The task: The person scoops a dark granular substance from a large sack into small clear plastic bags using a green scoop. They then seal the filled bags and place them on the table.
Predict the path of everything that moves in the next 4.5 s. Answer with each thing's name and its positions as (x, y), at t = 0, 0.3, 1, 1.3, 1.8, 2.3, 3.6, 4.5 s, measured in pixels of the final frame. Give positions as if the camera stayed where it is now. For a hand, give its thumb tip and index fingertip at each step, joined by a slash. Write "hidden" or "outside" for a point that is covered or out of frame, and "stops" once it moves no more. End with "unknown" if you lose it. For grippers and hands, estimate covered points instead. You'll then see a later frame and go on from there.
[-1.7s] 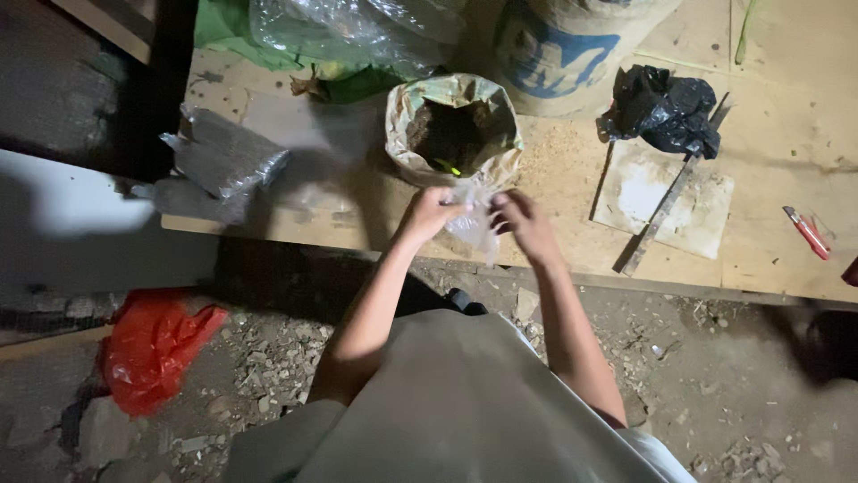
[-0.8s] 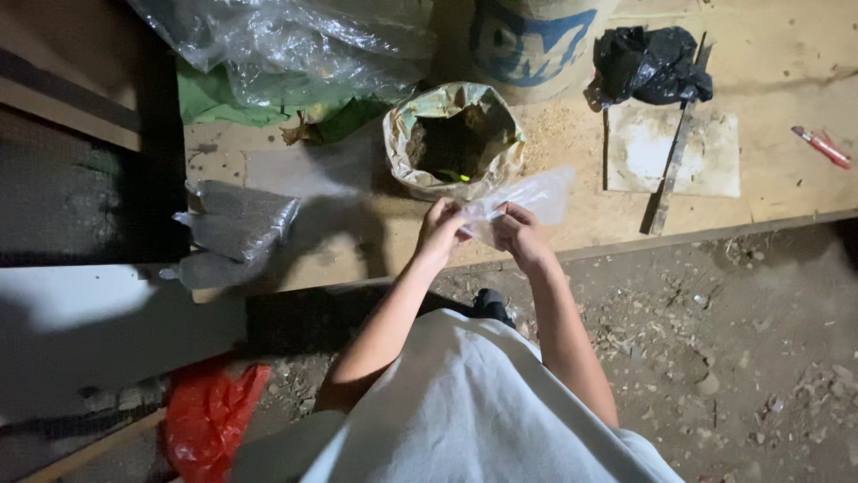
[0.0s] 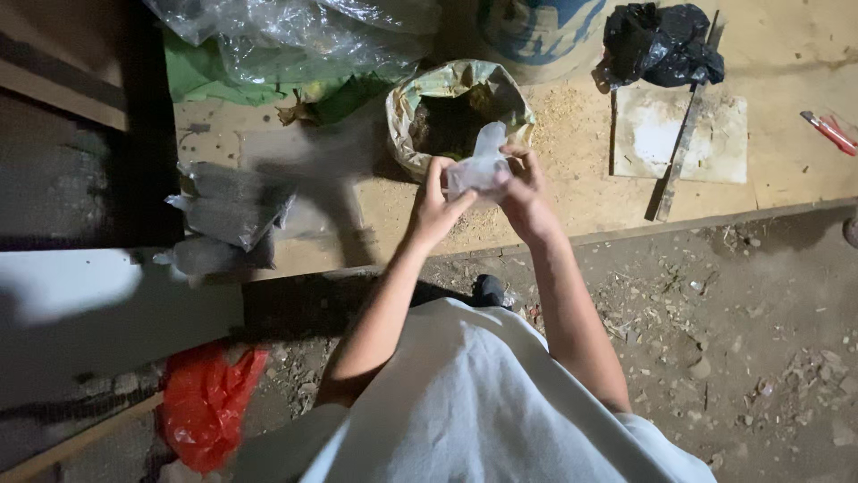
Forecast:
small clear plastic bag: (480, 168) (473, 151) (465, 127) (460, 123) (467, 130) (375, 90) (431, 135) (409, 118)
green plastic scoop: (456, 156) (456, 156) (456, 156) (456, 156) (456, 156) (456, 156) (464, 193) (460, 163)
open printed sack of dark granules: (459, 121) (459, 121) (459, 121) (459, 121) (459, 121) (457, 128) (491, 172) (469, 148)
left hand: (480, 193)/(462, 170) (460, 180)/(440, 144) (457, 160)/(446, 174) (475, 194)/(478, 183) (440, 179)/(440, 181) (370, 150)/(374, 145) (430, 179)/(434, 174) (411, 152)/(408, 144)
right hand: (500, 176)/(505, 155) (502, 169)/(495, 143) (482, 194)/(469, 171) (487, 159)/(488, 129) (456, 181)/(447, 167) (470, 156)/(470, 158) (474, 209)/(478, 201) (470, 176)/(477, 191)

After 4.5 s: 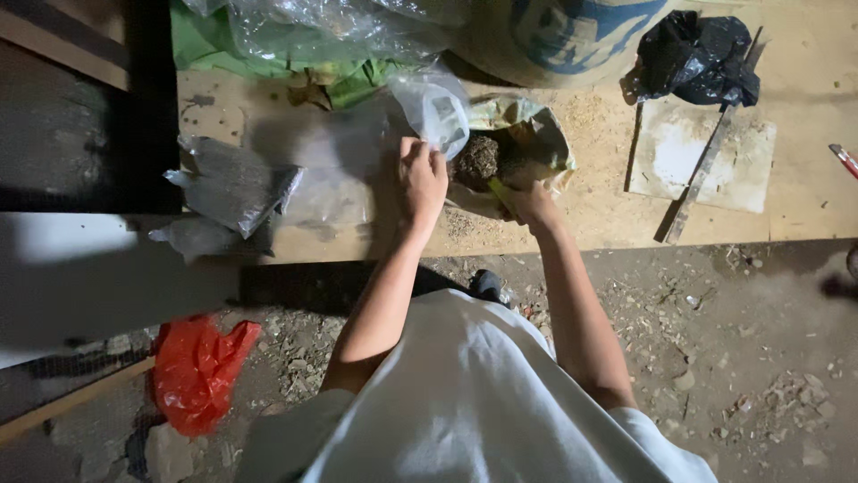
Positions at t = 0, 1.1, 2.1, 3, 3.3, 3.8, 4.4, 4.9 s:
small clear plastic bag: (434, 115) (455, 127) (468, 169) (415, 182) (407, 199) (458, 207) (459, 205) (445, 182)
green plastic scoop: (484, 168) (529, 173) (536, 183) (540, 158) (515, 165) (476, 173) (467, 174) (476, 158)
open printed sack of dark granules: (505, 156) (505, 156) (505, 156) (505, 156) (505, 156) (494, 164) (492, 168) (492, 149)
left hand: (433, 154)/(430, 144) (481, 173)/(477, 171) (507, 185)/(506, 181) (400, 173)/(391, 173) (392, 190)/(385, 190) (449, 190)/(441, 191) (450, 192)/(443, 186) (432, 179)/(428, 172)
right hand: (493, 183)/(498, 199) (562, 202)/(554, 208) (573, 189)/(572, 205) (563, 176)/(572, 186) (538, 173)/(538, 183) (490, 183)/(495, 183) (482, 172)/(484, 174) (499, 180)/(502, 178)

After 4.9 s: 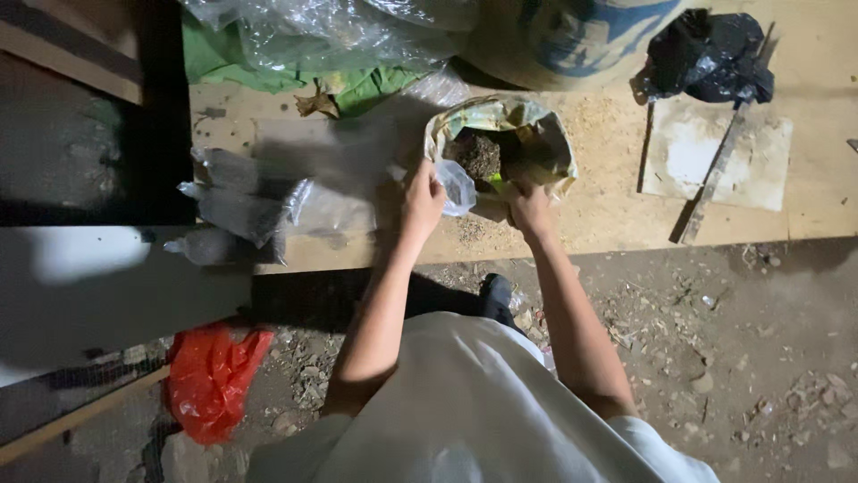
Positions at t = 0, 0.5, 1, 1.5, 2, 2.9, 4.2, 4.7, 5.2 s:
small clear plastic bag: (453, 188) (466, 186) (485, 202) (476, 193) (457, 193) (472, 206) (481, 197) (488, 195) (494, 192)
green plastic scoop: (484, 164) (512, 174) (515, 195) (486, 196) (497, 167) (469, 167) (515, 175) (512, 186) (514, 188)
left hand: (439, 186)/(435, 178) (455, 172)/(450, 168) (482, 187)/(483, 185) (462, 175)/(458, 173) (443, 174)/(439, 170) (462, 187)/(458, 187) (473, 157)/(469, 157) (479, 161)/(475, 161) (485, 163)/(481, 153)
right hand: (507, 185)/(510, 183) (544, 197)/(535, 200) (534, 207)/(532, 208) (537, 212)/(528, 214) (518, 183)/(519, 191) (484, 174)/(483, 171) (549, 200)/(542, 194) (550, 194)/(542, 192) (553, 179)/(547, 179)

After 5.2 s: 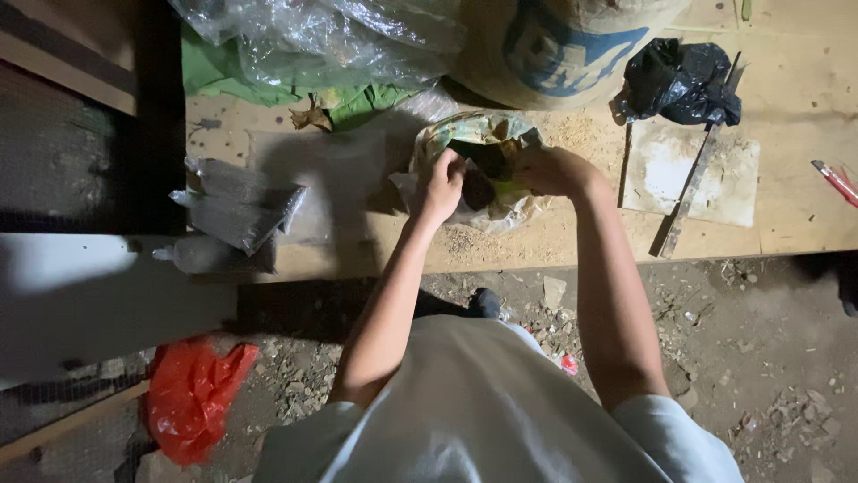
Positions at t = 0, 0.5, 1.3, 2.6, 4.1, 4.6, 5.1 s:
small clear plastic bag: (469, 195) (460, 194) (424, 198) (439, 223) (436, 199) (449, 192) (460, 177)
green plastic scoop: (487, 189) (470, 176) (488, 160) (451, 190) (475, 173) stops
left hand: (459, 166)/(456, 157) (452, 163)/(451, 162) (411, 172)/(408, 171) (430, 199)/(428, 196) (422, 189)/(414, 182) (438, 164)/(437, 158) (449, 159)/(447, 157)
right hand: (522, 180)/(518, 181) (494, 169)/(506, 177) (491, 183)/(494, 183) (461, 192)/(474, 193) (508, 194)/(504, 208) (515, 182)/(511, 191) (485, 170)/(504, 179)

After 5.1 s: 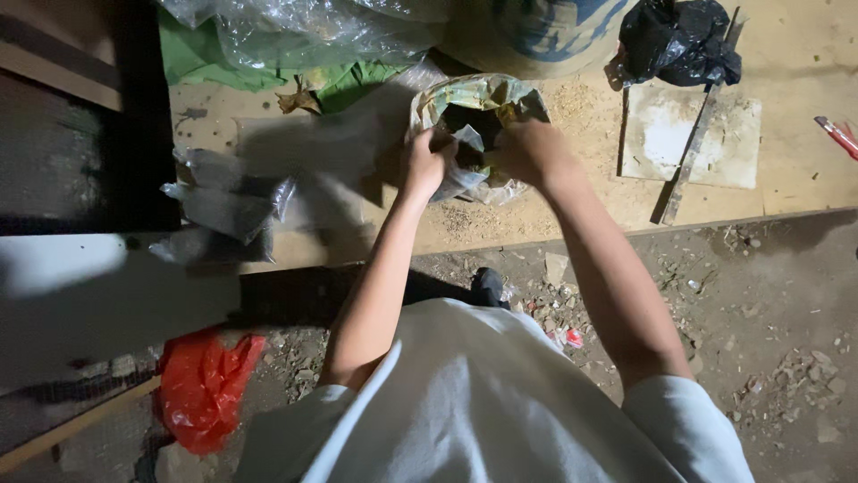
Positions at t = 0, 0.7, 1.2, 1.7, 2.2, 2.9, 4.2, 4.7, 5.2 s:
small clear plastic bag: (463, 161) (440, 175) (454, 181) (455, 181) (444, 169) (443, 180) (421, 178) (424, 172) (436, 192)
green plastic scoop: (483, 161) (494, 149) (473, 148) (459, 147) (474, 144) (457, 174) (432, 164) (439, 128) (447, 118)
left hand: (451, 142)/(448, 141) (429, 158)/(425, 157) (449, 168)/(448, 168) (447, 167)/(446, 166) (423, 164)/(426, 146) (430, 150)/(429, 149) (394, 161)/(397, 160) (403, 159)/(402, 159) (413, 181)/(409, 174)
right hand: (489, 153)/(509, 163) (522, 159)/(516, 169) (480, 155)/(479, 154) (470, 158)/(468, 155) (502, 176)/(496, 177) (491, 193)/(486, 192) (465, 166)/(474, 180) (446, 174)/(455, 172) (462, 164)/(459, 171)

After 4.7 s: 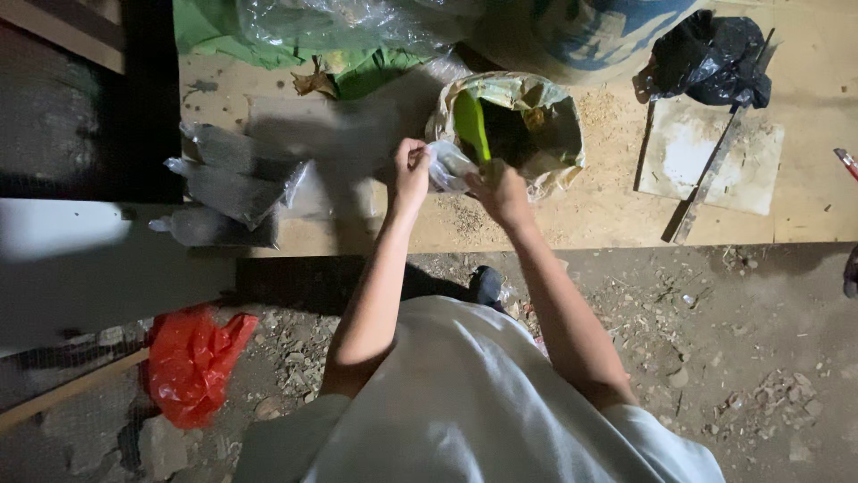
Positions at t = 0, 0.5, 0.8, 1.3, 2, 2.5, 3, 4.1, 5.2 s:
small clear plastic bag: (449, 166) (456, 187) (451, 187) (456, 188) (479, 201) (461, 195) (464, 185) (462, 185) (453, 191)
green plastic scoop: (471, 122) (479, 112) (536, 145) (520, 134) (497, 140) (481, 144) (493, 143) (486, 184) (465, 182)
left hand: (427, 150)/(426, 151) (433, 173)/(430, 166) (438, 163)/(432, 146) (444, 163)/(439, 151) (464, 183)/(461, 173) (447, 185)/(440, 169) (444, 167)/(441, 161) (452, 194)/(444, 176) (438, 171)/(439, 174)
right hand: (473, 172)/(482, 171) (491, 162)/(486, 170) (544, 172)/(546, 179) (519, 150)/(520, 155) (477, 183)/(479, 178) (498, 164)/(494, 163) (519, 175)/(513, 173) (528, 185)/(537, 197) (492, 185)/(497, 191)

